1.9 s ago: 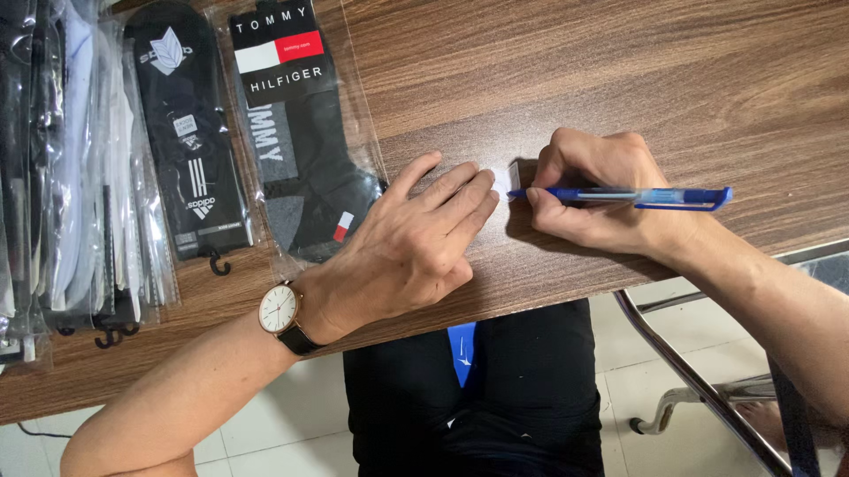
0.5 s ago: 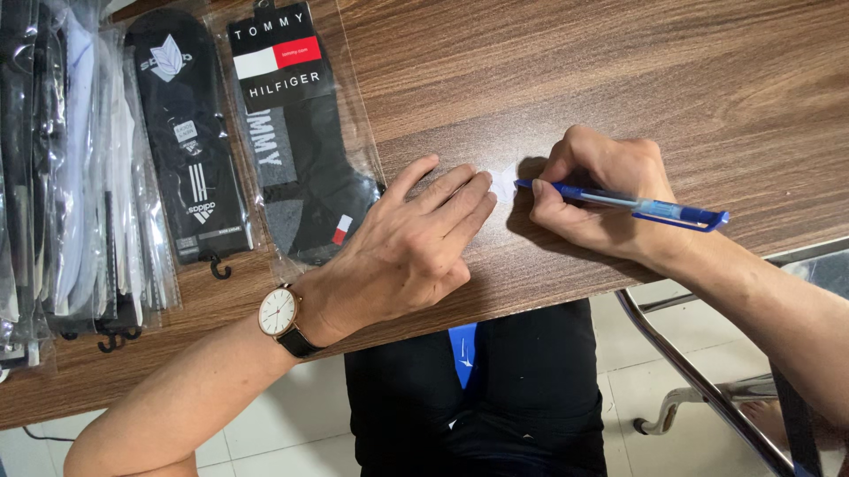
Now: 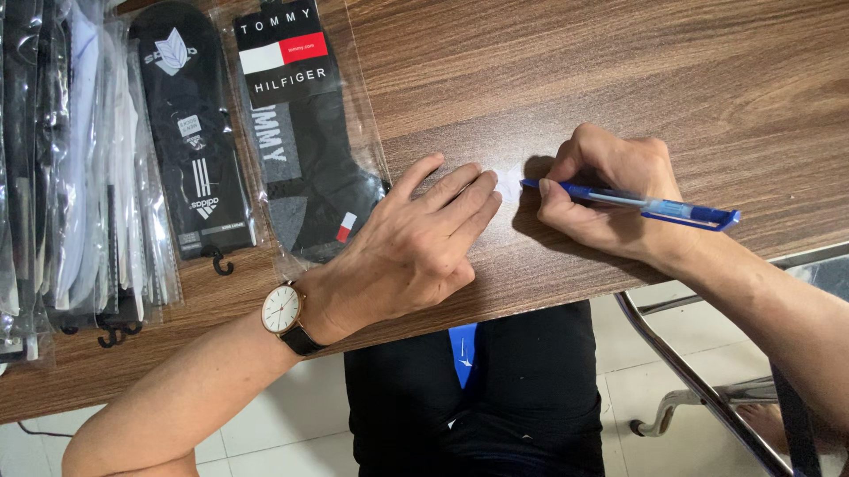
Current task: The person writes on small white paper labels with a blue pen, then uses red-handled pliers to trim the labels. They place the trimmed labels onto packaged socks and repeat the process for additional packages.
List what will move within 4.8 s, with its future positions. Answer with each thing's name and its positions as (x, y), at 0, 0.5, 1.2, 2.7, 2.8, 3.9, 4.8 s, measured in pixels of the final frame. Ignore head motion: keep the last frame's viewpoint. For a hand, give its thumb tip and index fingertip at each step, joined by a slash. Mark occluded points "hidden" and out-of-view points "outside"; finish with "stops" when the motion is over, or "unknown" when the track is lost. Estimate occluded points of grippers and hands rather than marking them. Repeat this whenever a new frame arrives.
blue pen: (630, 201) (629, 204) (627, 203) (612, 191) (610, 191) (639, 184) (624, 175)
right hand: (542, 187)/(565, 178) (541, 200)/(564, 192) (539, 203)/(559, 196) (531, 196)/(544, 189) (530, 198)/(542, 190) (547, 186)/(567, 181) (537, 183)/(556, 177)

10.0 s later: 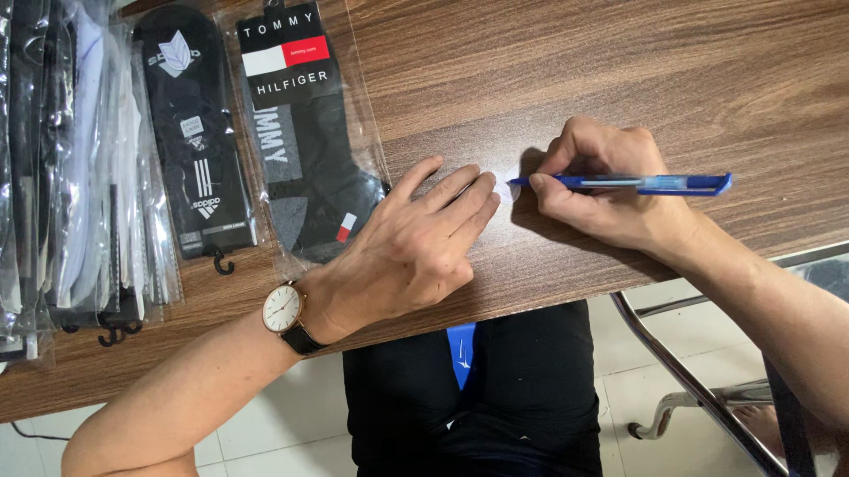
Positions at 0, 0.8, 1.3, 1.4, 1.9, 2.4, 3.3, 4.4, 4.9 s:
blue pen: (620, 183) (625, 186) (621, 195) (622, 193) (608, 143) (549, 157) stops
small white paper label: (507, 182) (504, 183) (504, 182) (505, 182) (510, 181) (491, 210) hidden (458, 47) (441, 60)
left hand: (458, 247)/(487, 200) (457, 246)/(487, 202) (458, 251)/(488, 201) (459, 254)/(486, 201) (469, 245)/(499, 194) (457, 218)/(477, 187) (407, 176)/(412, 162) (457, 66)/(460, 48) (433, 53)/(434, 54)
right hand: (539, 186)/(555, 181) (538, 187)/(559, 182) (537, 202)/(555, 196) (538, 202)/(556, 196) (585, 117)/(571, 97) (496, 252)/(494, 190) (511, 344)/(480, 333) outside outside

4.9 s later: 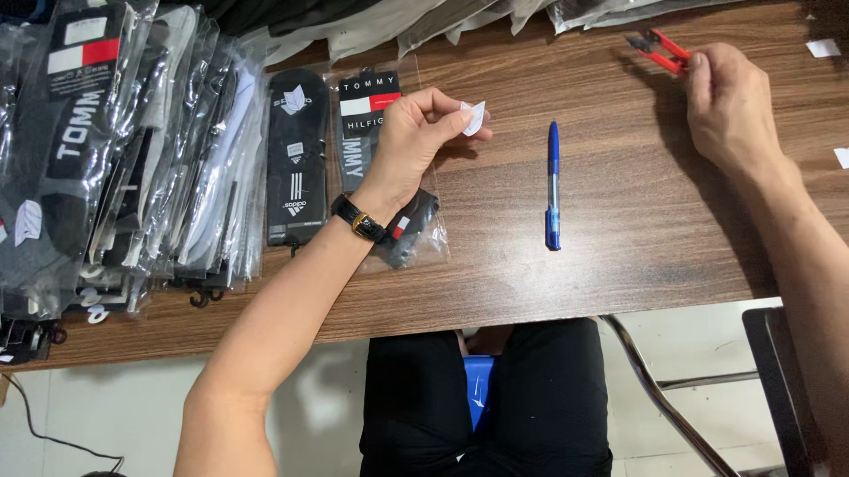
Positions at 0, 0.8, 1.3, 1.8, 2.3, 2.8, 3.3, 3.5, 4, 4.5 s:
small white paper label: (474, 118) (481, 133) (481, 142) (486, 146) (487, 150) (495, 156) (494, 158) (494, 158) (492, 152) (497, 158)
red-handled snips: (663, 52) (568, 106) (535, 144) (530, 152) (528, 156) (536, 151) (524, 160) (524, 160) (565, 121) (531, 159)
left hand: (468, 113)/(469, 114) (482, 134)/(487, 124) (488, 144)/(493, 136) (496, 153)/(499, 149) (496, 157)/(502, 153) (500, 162)/(506, 159) (503, 168)/(506, 163) (504, 169)/(508, 164) (498, 159)/(503, 155) (502, 168)/(509, 163)
right hand: (695, 56)/(690, 78) (594, 117)/(564, 127) (546, 162)/(547, 148) (539, 167)/(538, 151) (536, 170)/(534, 155) (542, 162)/(542, 153) (532, 173)/(533, 161) (534, 174)/(534, 164) (572, 136)/(566, 126) (531, 177)/(534, 154)

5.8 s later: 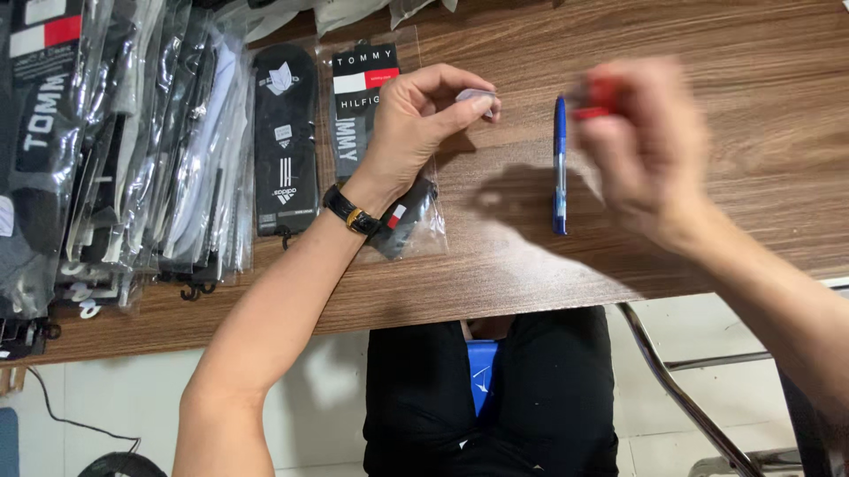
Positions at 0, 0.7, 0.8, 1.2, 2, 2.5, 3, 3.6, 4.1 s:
small white paper label: (476, 97) (482, 100) (484, 101) (485, 102) (489, 107) (488, 117) (487, 120) (487, 123) (483, 101)
red-handled snips: (597, 95) (530, 118) (532, 115) (530, 116) (541, 100) (526, 116) (535, 112) (523, 128) (524, 117)
left hand: (483, 106)/(488, 93) (481, 102)/(485, 86) (484, 104)/(487, 88) (487, 106)/(491, 92) (488, 109)/(497, 96) (491, 116)/(496, 105) (499, 122)/(506, 114) (449, 128)/(450, 112) (474, 109)/(470, 72)
right hand: (605, 109)/(599, 90) (529, 136)/(540, 122) (531, 131)/(540, 118) (531, 129)/(534, 123) (543, 115)/(545, 107) (532, 128)/(526, 130) (546, 111)/(531, 105) (509, 147)/(512, 124) (524, 136)/(529, 115)

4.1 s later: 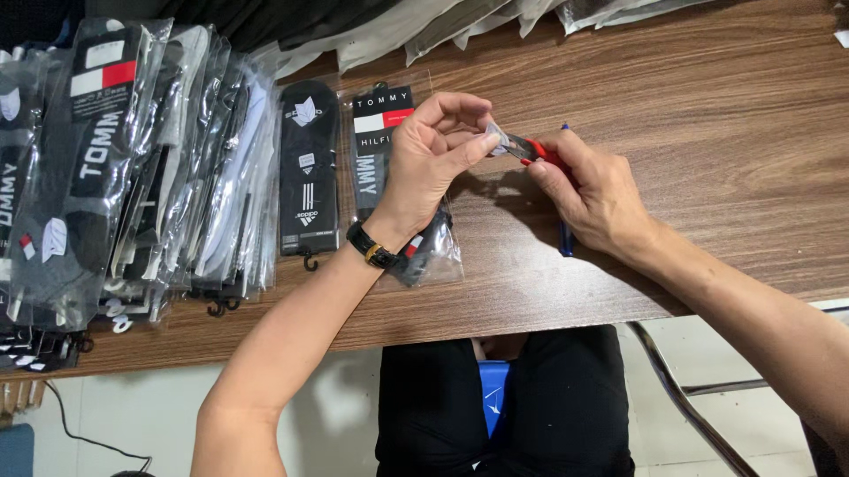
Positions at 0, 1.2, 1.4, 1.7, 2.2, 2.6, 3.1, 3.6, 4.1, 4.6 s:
red-handled snips: (533, 151) (535, 149) (532, 150) (532, 150) (533, 150) (533, 149) (533, 151) (574, 112) (539, 143) (533, 148)
left hand: (487, 145)/(483, 112) (501, 152)/(505, 127) (500, 152)/(502, 115) (503, 153)/(504, 113) (503, 154)/(504, 112) (505, 152)/(505, 113) (505, 152)/(505, 114) (498, 145)/(501, 110) (498, 141)/(504, 116) (500, 148)/(504, 116)
right hand: (534, 168)/(538, 149) (534, 164)/(538, 150) (534, 165)/(536, 151) (535, 164)/(536, 156) (536, 162)/(535, 153) (537, 162)/(535, 157) (537, 162)/(536, 155) (575, 127)/(560, 128) (541, 158)/(543, 144) (534, 161)/(539, 149)

